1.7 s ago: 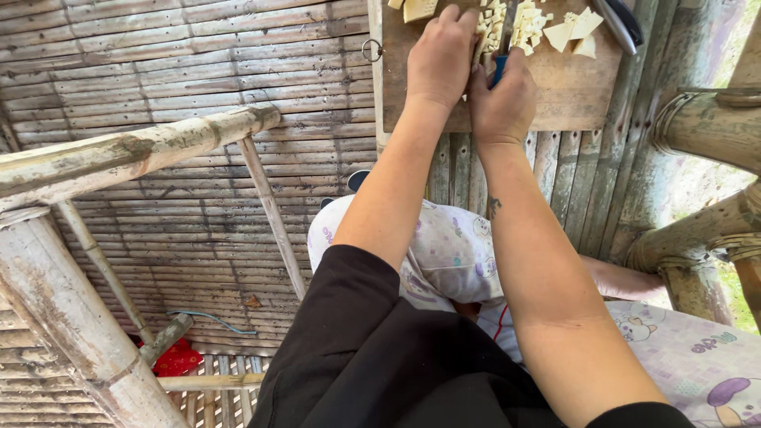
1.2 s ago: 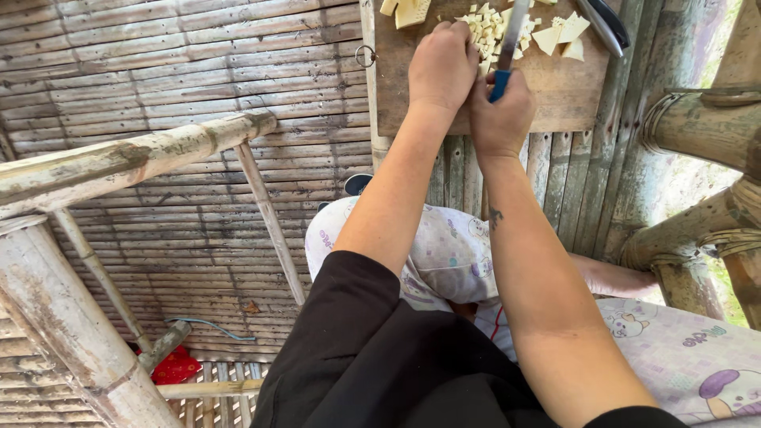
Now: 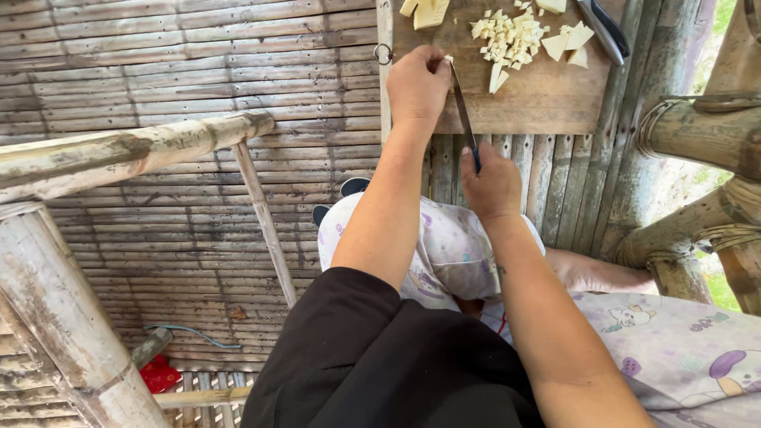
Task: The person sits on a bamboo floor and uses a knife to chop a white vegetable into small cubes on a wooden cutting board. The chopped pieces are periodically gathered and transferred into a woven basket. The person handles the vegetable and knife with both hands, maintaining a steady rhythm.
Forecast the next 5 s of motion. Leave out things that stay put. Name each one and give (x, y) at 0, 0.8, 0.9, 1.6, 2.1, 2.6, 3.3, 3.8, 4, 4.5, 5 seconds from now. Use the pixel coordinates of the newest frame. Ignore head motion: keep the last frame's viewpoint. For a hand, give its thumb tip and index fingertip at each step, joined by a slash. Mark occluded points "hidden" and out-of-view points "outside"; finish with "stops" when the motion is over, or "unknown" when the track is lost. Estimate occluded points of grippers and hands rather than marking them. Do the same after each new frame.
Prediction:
blue-handled knife: (464, 117) (479, 105) (479, 99) (488, 95) (488, 96) (469, 112) (465, 105) (460, 96) (457, 92) (464, 84) (478, 93)
white vegetable slice: (448, 61) hidden hidden (473, 43) (458, 78) (451, 72) (453, 80) (450, 73) (451, 73) (454, 71) (459, 66)
left hand: (445, 60)/(441, 57) (458, 46)/(449, 56) (457, 46)/(448, 56) (474, 46)/(462, 42) (454, 36)/(451, 29) (449, 65)/(442, 61) (447, 67)/(445, 61) (446, 69)/(446, 62) (447, 70)/(446, 63) (446, 68)/(446, 61) (445, 70)/(456, 46)
right hand: (469, 145)/(478, 157) (481, 134)/(493, 148) (483, 134)/(493, 148) (487, 129)/(494, 144) (484, 131)/(492, 146) (472, 140)/(481, 153) (470, 139)/(481, 142) (462, 134)/(474, 138) (458, 130)/(468, 132) (460, 127)/(469, 126) (476, 128)/(485, 131)

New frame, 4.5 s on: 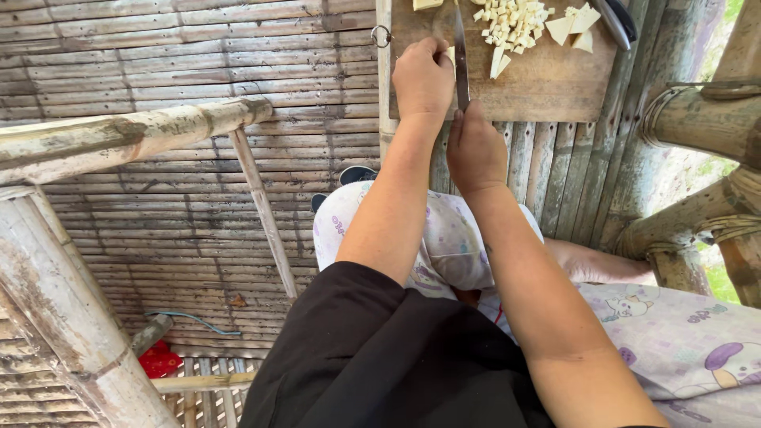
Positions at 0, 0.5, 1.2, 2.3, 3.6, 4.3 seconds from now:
blue-handled knife: (461, 69) (476, 77) (471, 74) (463, 66) (459, 78) (458, 76)
left hand: (442, 52)/(442, 46) (442, 54)/(452, 30) (442, 53)/(449, 56) (443, 54)/(450, 54) (435, 64)/(443, 58) (438, 61)/(442, 59)
right hand: (458, 113)/(467, 112) (475, 114)/(484, 117) (473, 110)/(484, 117) (465, 104)/(475, 107) (460, 119)/(471, 122) (466, 112)/(474, 109)

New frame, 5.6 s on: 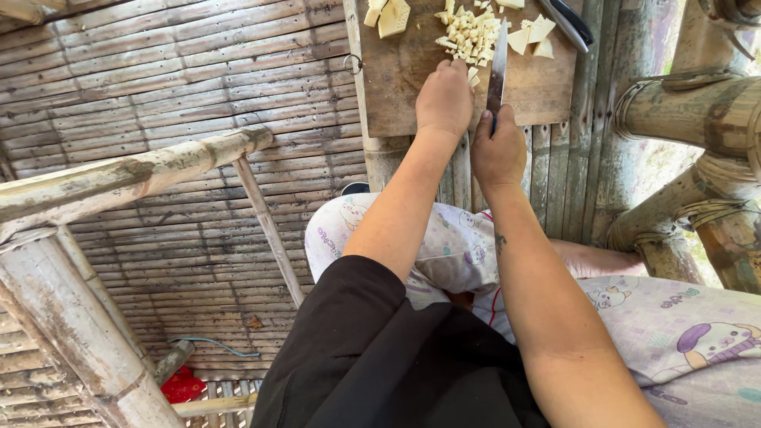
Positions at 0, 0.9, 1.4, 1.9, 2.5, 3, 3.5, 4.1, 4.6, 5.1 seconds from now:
blue-handled knife: (497, 81) (473, 92) (432, 109) (431, 112) (423, 109) (422, 110) (421, 114) (420, 133) (451, 122) (441, 111)
white vegetable wedge: (473, 77) (447, 80) (405, 99) (410, 80) (411, 93) hidden hidden (405, 93) (434, 91) (432, 88)
left hand: (467, 85)/(461, 76) (451, 88)/(440, 89) (410, 106)/(393, 114) (412, 79)/(406, 76) (406, 82)/(402, 77) (403, 84)/(403, 79) (403, 84)/(402, 79) (399, 89)/(397, 85) (429, 79)/(429, 67) (432, 74)/(432, 71)
right hand: (486, 113)/(492, 120) (467, 127)/(474, 134) (434, 142)/(443, 145) (433, 146)/(443, 148) (431, 145)/(442, 145) (432, 145)/(442, 145) (427, 144)/(437, 145) (433, 174)/(443, 174) (450, 159)/(462, 162) (441, 149)/(453, 153)

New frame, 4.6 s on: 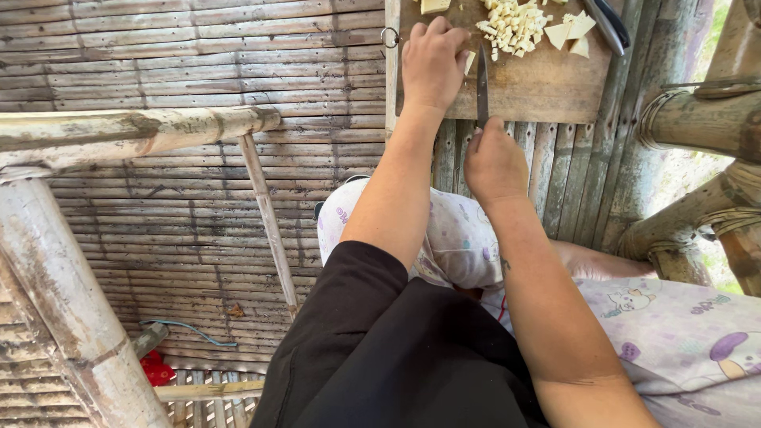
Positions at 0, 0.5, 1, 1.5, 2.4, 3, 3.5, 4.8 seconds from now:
blue-handled knife: (483, 93) (473, 83) (468, 74) (467, 100) (481, 93) (474, 71) (467, 59) (478, 61)
white vegetable wedge: (468, 61) (466, 61) (465, 59) (465, 57) (452, 54) (461, 44) (469, 36) (468, 33)
left hand: (462, 51)/(465, 38) (465, 48)/(465, 44) (466, 48)/(467, 45) (461, 51)/(460, 47) (456, 63)/(444, 53) (450, 44)/(460, 34) (454, 40)/(463, 34) (460, 35)/(462, 37)
right hand: (478, 129)/(489, 136) (469, 120)/(479, 127) (457, 116)/(468, 119) (467, 144)/(473, 149) (479, 125)/(488, 127) (476, 109)/(485, 112) (471, 105)/(480, 102) (480, 99)/(489, 102)

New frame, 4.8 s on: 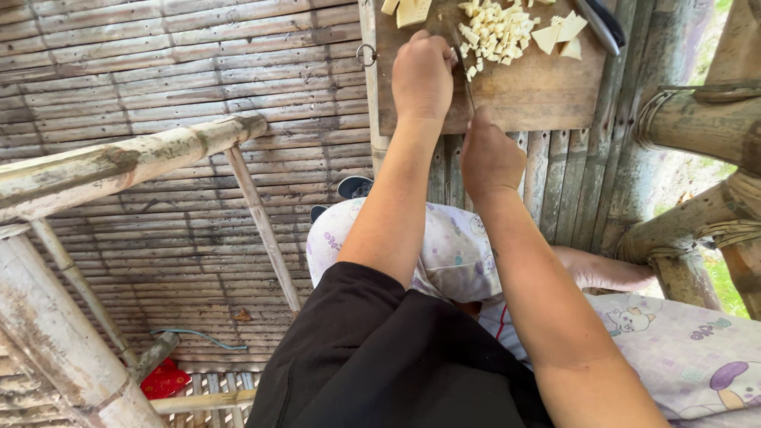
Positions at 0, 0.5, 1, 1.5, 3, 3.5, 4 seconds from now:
blue-handled knife: (466, 83) (460, 80) (469, 85) (455, 83) (528, 44) (531, 48) hidden
left hand: (445, 56)/(448, 58) (437, 56)/(446, 55) (438, 57)/(443, 56) (437, 65)/(443, 62) outside (498, 11)/outside (513, 10)/(508, 6)
right hand: (470, 124)/(479, 126) (461, 120)/(470, 122) (464, 127)/(478, 119) (453, 126)/(464, 125) (513, 87)/(517, 94) (512, 89)/(517, 96) (499, 80)/(492, 86)

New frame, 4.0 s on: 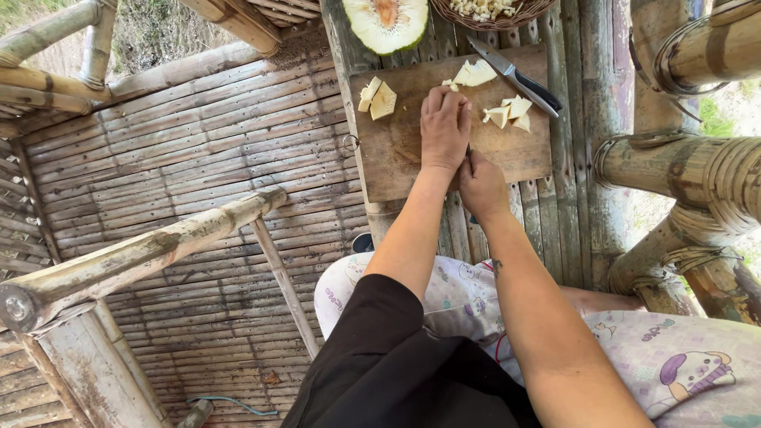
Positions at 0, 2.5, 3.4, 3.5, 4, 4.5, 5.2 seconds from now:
blue-handled knife: hidden outside (492, 147) (488, 146) (477, 155) (487, 93) outside
left hand: (468, 104)/(464, 101) outside (452, 112)/(461, 97) (454, 113)/(464, 93) (460, 129)/(466, 117) (451, 130)/(456, 118) outside
right hand: (465, 156)/(462, 159) (511, 17)/outside (490, 177)/(495, 171) (488, 178)/(493, 171) (487, 180)/(489, 178) (452, 186)/(449, 185) (508, 2)/(513, 5)

